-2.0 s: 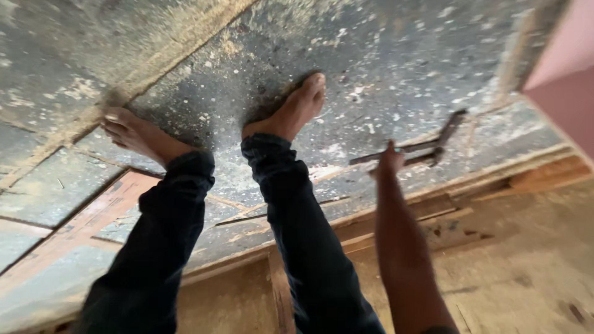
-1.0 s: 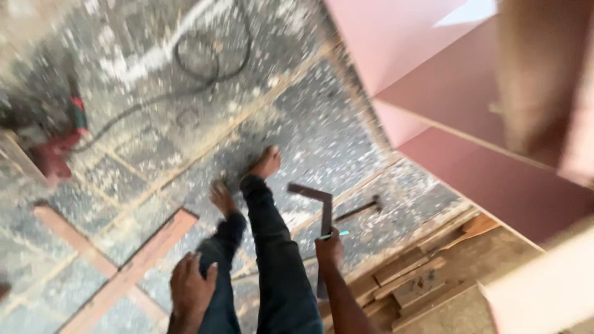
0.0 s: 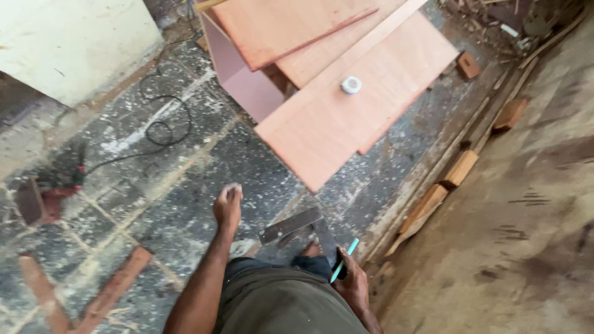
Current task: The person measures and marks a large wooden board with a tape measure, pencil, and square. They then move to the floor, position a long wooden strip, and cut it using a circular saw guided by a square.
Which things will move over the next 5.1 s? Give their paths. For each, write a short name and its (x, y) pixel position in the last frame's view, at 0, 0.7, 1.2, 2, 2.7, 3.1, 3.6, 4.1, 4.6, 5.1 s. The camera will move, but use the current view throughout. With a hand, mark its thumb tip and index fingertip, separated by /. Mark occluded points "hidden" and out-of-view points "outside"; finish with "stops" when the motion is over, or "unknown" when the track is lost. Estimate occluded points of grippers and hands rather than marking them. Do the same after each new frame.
metal try square: (322, 234) (428, 132) (395, 63) (378, 61) (378, 54) stops
turquoise pencil: (344, 261) (443, 153) (413, 75) (401, 69) (334, 72) (284, 101) stops
long plywood strip: (357, 54) (357, 54) (357, 54) (357, 54) (372, 35) stops
left hand: (237, 187)/(234, 186) (268, 163)/(263, 164) (258, 165)/(253, 167) (267, 147)/(258, 146) (274, 142)/(263, 143) stops
right hand: (333, 272)/(341, 247) (429, 163)/(439, 142) (403, 87)/(405, 66) (389, 84)/(391, 65) (332, 80)/(326, 74) (282, 113)/(275, 105) stops

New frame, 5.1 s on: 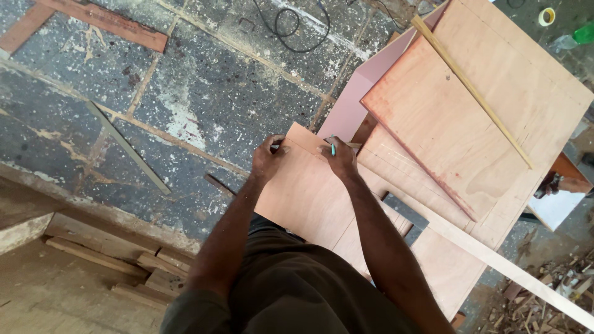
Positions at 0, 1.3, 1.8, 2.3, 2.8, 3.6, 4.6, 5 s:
metal try square: (413, 234) (413, 234) (413, 234) (413, 234) (408, 245) (435, 237) (437, 234) (438, 230)
turquoise pencil: (332, 148) (368, 186) (359, 261) (354, 256) (377, 290) (399, 277) (421, 259) (426, 243)
long plywood strip: (436, 225) (459, 230) (473, 244) (479, 248) (484, 251) (493, 254) stops
left hand: (288, 148)/(282, 137) (324, 152)/(320, 136) (377, 205)/(394, 181) (374, 203)/(392, 183) (375, 206)/(396, 182) (432, 208)/(438, 194) (425, 206)/(432, 192) (426, 206)/(432, 192)
right hand: (318, 148)/(326, 139) (358, 186)/(368, 177) (350, 263)/(359, 254) (347, 262)/(352, 250) (362, 287)/(384, 282) (387, 271)/(405, 270) (408, 253)/(426, 250) (410, 239)/(432, 236)

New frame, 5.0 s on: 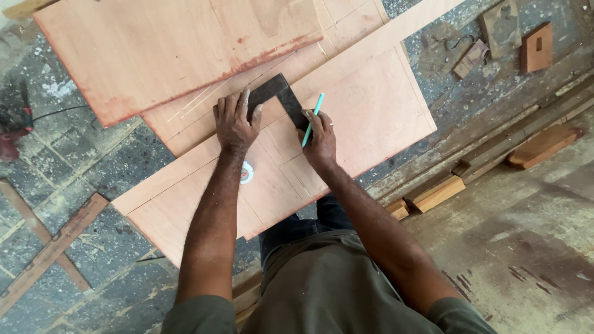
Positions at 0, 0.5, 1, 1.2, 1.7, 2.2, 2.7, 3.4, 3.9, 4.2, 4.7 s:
turquoise pencil: (313, 120) (313, 119) (311, 117) (311, 119) (337, 100) (332, 96) (313, 98) (310, 84) (303, 61) (325, 109) (330, 123)
right hand: (299, 134)/(305, 111) (300, 132)/(307, 112) (300, 132)/(304, 111) (301, 133)/(302, 112) (327, 121)/(326, 95) (310, 93)/(313, 90) (300, 96)/(300, 88) (296, 88)/(299, 85) (290, 75)/(299, 79) (302, 99)/(310, 100) (311, 112)/(311, 107)

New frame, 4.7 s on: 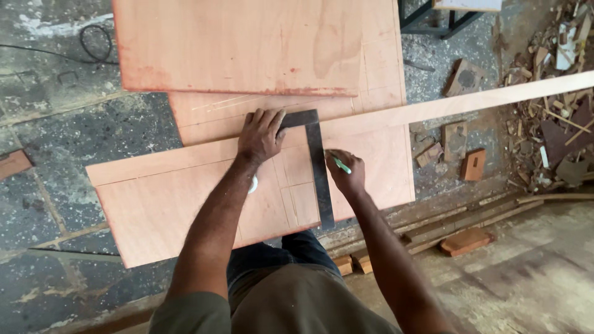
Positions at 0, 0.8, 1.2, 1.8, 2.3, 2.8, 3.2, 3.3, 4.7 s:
metal try square: (316, 146) (315, 143) (318, 136) (408, 185) (419, 230) (396, 201) (364, 175) (344, 174) outside
turquoise pencil: (340, 164) (332, 180) (335, 168) (411, 223) (418, 271) (412, 242) (394, 217) (377, 217) outside
long plywood strip: (371, 121) (371, 121) (371, 121) (363, 125) (355, 119) (311, 187) (256, 267) (195, 299) outside
left hand: (284, 131)/(282, 109) (285, 130)/(282, 109) (287, 131)/(279, 102) (302, 146)/(295, 122) (335, 131)/(336, 110) (279, 206)/(273, 177) (246, 307)/(215, 291) outside/(164, 327) outside
right hand: (327, 149)/(328, 145) (317, 182)/(331, 166) (319, 168)/(332, 159) (398, 212)/(402, 209) (408, 258)/(409, 257) (395, 234)/(401, 227) (370, 215)/(380, 205) (350, 215)/(360, 205) outside

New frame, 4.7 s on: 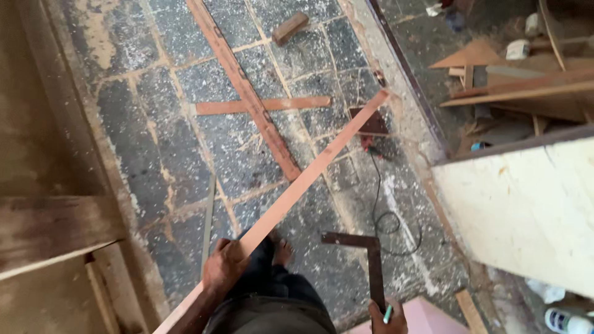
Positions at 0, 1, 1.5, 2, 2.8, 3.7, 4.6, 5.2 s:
metal try square: (375, 269) (334, 148) (324, 145) (321, 138) stops
turquoise pencil: (388, 315) (345, 154) (334, 153) (332, 149) (309, 114) (314, 101) (314, 124) (322, 127)
long plywood strip: (265, 225) (270, 141) (267, 134) (273, 125) (282, 118) (269, 107) stops
plank with one white face: (262, 105) (262, 105) (262, 105) (262, 105) (262, 105) (272, 106) (282, 116) (287, 118)
reddish plank with printed text: (239, 79) (239, 79) (239, 79) (239, 79) (239, 79) (239, 79) (261, 144) (260, 140)
left hand: (249, 257)/(240, 242) (276, 137)/(270, 129) (268, 135)/(260, 123) (215, 174)/(209, 175) (244, 146)/(240, 144) (233, 131)/(230, 121) stops
right hand: (369, 299)/(379, 298) (337, 155)/(341, 154) (327, 154)/(331, 150) (324, 148)/(331, 144) (305, 120)/(307, 110) (311, 116)/(311, 99) (310, 126)/(312, 118) (317, 128)/(321, 123)

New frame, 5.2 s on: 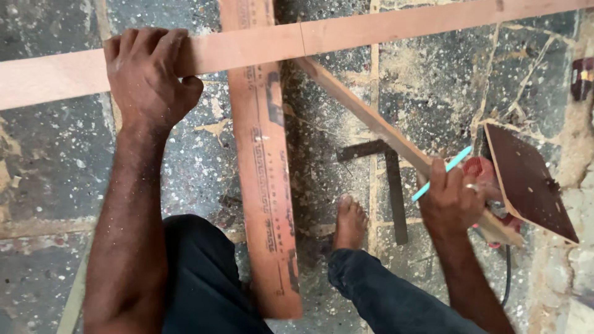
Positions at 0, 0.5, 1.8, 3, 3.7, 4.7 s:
metal try square: (394, 174) (394, 174) (394, 174) (394, 174) (391, 172) (270, 105)
turquoise pencil: (442, 173) (476, 168) (474, 241) (357, 167) (408, 192) (305, 156)
long plywood strip: (316, 36) (313, 37) (318, 30) (315, 76) (307, 73) (302, 75)
plank with one white face: (362, 111) (378, 107) (410, 130) (267, 120) stops
left hand: (174, 76)/(180, 36) (179, 72)/(180, 36) (171, 74)/(177, 33) (219, 120)/(212, 95) (232, 119)/(215, 80) (231, 86)/(222, 68)
right hand: (423, 165)/(447, 159) (471, 166)/(471, 178) (432, 238)/(467, 226) (337, 170)/(345, 157) (378, 191)/(403, 182) (288, 168)/(295, 139)

